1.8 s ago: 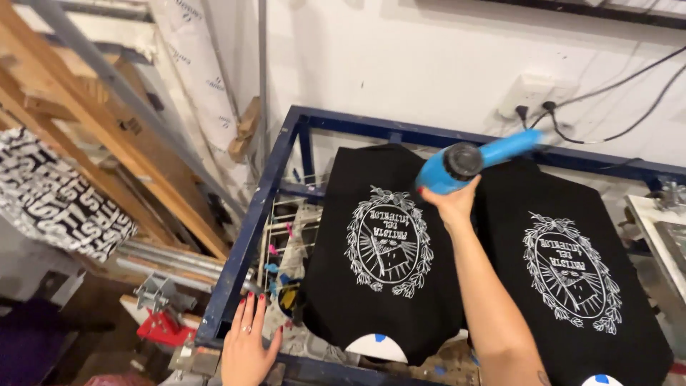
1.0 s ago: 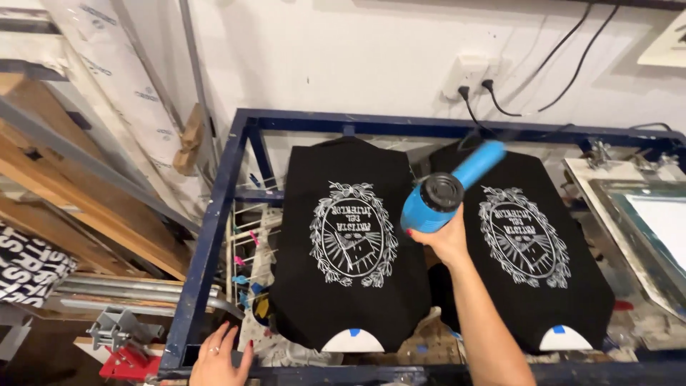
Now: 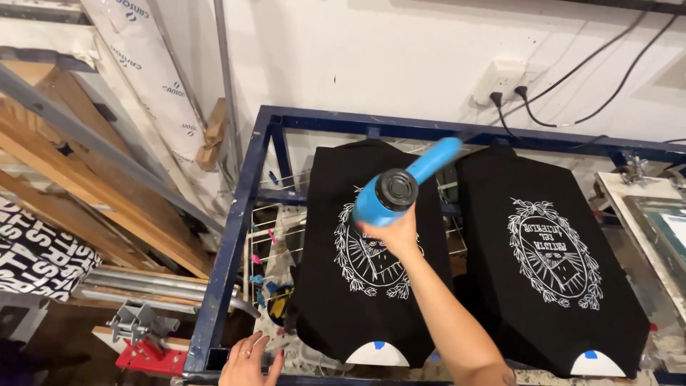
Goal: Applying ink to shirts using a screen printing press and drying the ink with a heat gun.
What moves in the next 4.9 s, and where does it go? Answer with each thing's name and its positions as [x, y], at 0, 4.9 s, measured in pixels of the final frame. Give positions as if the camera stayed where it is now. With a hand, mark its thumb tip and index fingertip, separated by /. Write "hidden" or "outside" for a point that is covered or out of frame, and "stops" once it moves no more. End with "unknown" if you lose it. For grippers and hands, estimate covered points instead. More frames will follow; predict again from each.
blue heat gun: [391, 195] outside
right hand: [360, 224]/[397, 183] [670, 285]/[678, 243]

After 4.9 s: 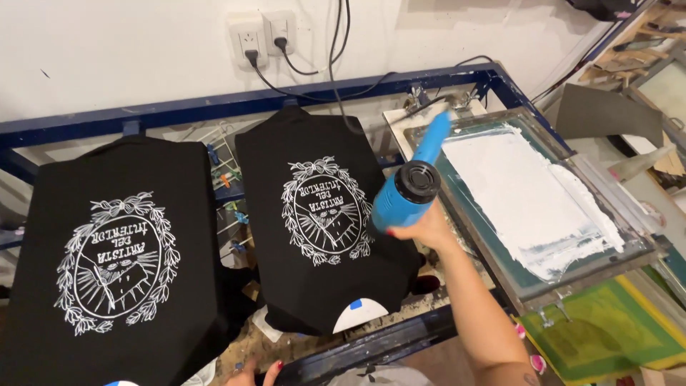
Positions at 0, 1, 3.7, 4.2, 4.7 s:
blue heat gun: [411, 191] [329, 167] [316, 130] [339, 161] [390, 186]
right hand: [387, 231]/[395, 185] [310, 207]/[322, 160] [293, 163]/[321, 117] [329, 202]/[328, 162] [368, 227]/[381, 179]

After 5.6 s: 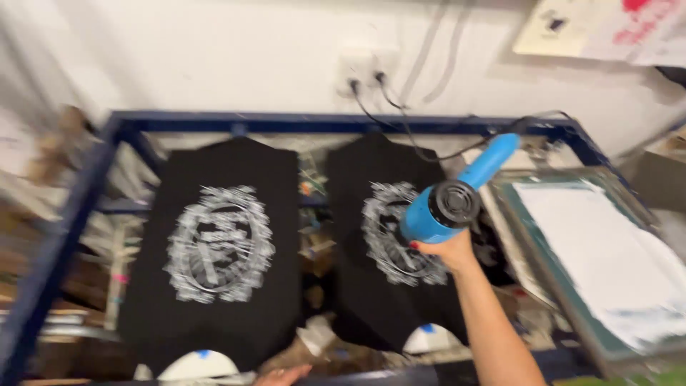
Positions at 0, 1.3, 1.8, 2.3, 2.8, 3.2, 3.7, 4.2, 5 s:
blue heat gun: [445, 208] outside stops
screen printing frame with white ink: [600, 257] [600, 257] [600, 257] [600, 257] [600, 257] [600, 257] [428, 193] [237, 191] [234, 224]
metal-handled squeegee: outside outside outside outside outside outside [552, 202] [331, 203] [309, 241]
right hand: [410, 242]/[430, 200] [155, 33]/outside [444, 244]/[455, 216] [670, 265]/outside [666, 242]/[664, 247] [664, 244]/[649, 247] [543, 211]/[529, 218] [366, 209]/[363, 211] [356, 246]/[356, 246]

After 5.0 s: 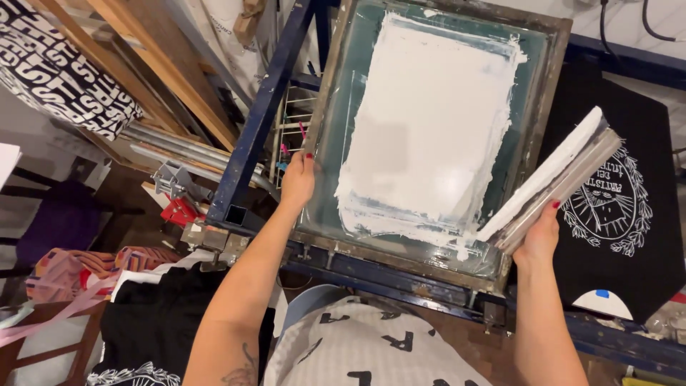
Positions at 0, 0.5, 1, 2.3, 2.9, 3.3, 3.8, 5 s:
screen printing frame with white ink: [429, 134] [407, 150] [404, 159] [409, 151] [409, 151] [409, 151] [409, 151] [408, 159]
metal-handled squeegee: [552, 180] [522, 179] [525, 172] [439, 43] [433, 58] [430, 111] [415, 179] [504, 182]
left hand: [308, 153]/[309, 156] [306, 156]/[305, 159] [355, 251]/[362, 227] [393, 237]/[391, 228] [394, 82]/[390, 77] [385, 136]/[381, 130] [363, 196]/[360, 193] [300, 155]/[302, 174]
right hand: [557, 197]/[541, 196] [523, 188]/[515, 195] [528, 186]/[523, 186] [424, 69]/[448, 68] [423, 93]/[450, 84] [417, 140]/[446, 133] [401, 201]/[432, 201] [518, 182]/[508, 207]

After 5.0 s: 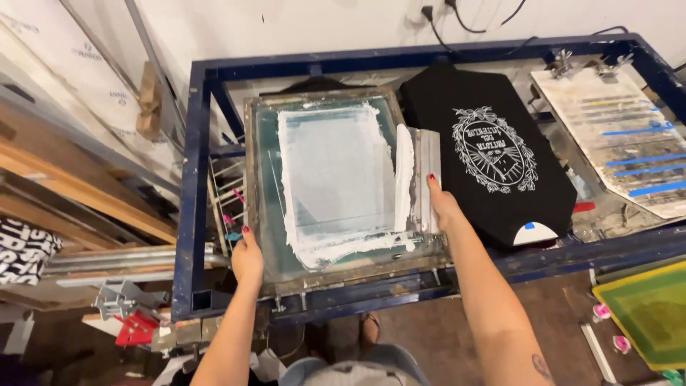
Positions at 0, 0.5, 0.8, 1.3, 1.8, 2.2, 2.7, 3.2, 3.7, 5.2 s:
screen printing frame with white ink: [341, 191] [395, 170] [485, 172] [525, 176] [516, 177] [516, 177] [516, 177] [516, 177] [516, 177] [538, 130]
metal-handled squeegee: [419, 180] [492, 160] [580, 159] [607, 171] [496, 91] [471, 119] [482, 100] [515, 182] [545, 190] [648, 127]
left hand: [245, 226]/[253, 242] [283, 226]/[293, 230] [389, 227]/[389, 233] [447, 218]/[441, 230] [441, 249]/[432, 262] [444, 266]/[438, 272] [448, 268]/[441, 274] [439, 263]/[431, 269] [444, 259]/[451, 232] [444, 178]/[447, 190]
right hand: [432, 175]/[436, 197] [510, 156]/[493, 174] [602, 156]/[578, 170] [629, 166]/[608, 182] [522, 98]/[522, 91] [481, 124]/[487, 113] [476, 107]/[497, 101] [505, 197]/[529, 179] [567, 203]/[573, 197] [670, 135]/[640, 140]

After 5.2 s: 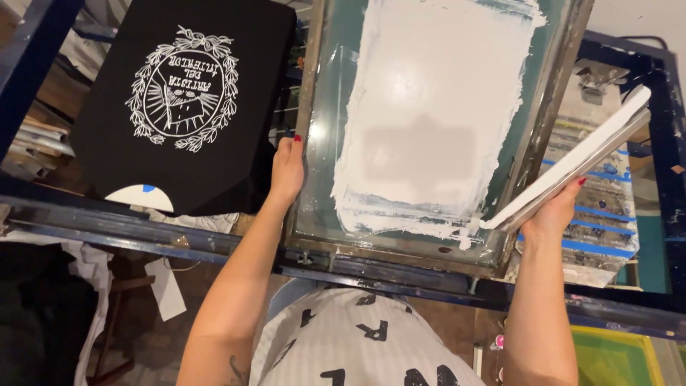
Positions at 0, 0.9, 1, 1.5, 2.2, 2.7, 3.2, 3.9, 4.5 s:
screen printing frame with white ink: [429, 118] [390, 138] [389, 142] [384, 146] stops
metal-handled squeegee: [570, 161] [499, 168] [494, 170] [482, 170] [469, 169] [435, 59] [401, 89] [407, 54] [404, 92]
left hand: [295, 137]/[301, 153] [283, 146]/[284, 157] [282, 149]/[284, 160] [284, 161]/[277, 147] [365, 292]/[367, 249] [365, 262]/[365, 252] [366, 262]/[367, 273] [382, 108]/[386, 80] [365, 100]/[360, 94]
right hand: [583, 179]/[560, 176] [513, 170]/[499, 178] [510, 170]/[496, 179] [497, 175]/[485, 180] [472, 175]/[475, 180] [461, 78]/[475, 67] [403, 101]/[410, 88] [397, 65]/[420, 56] [392, 99]/[421, 90]

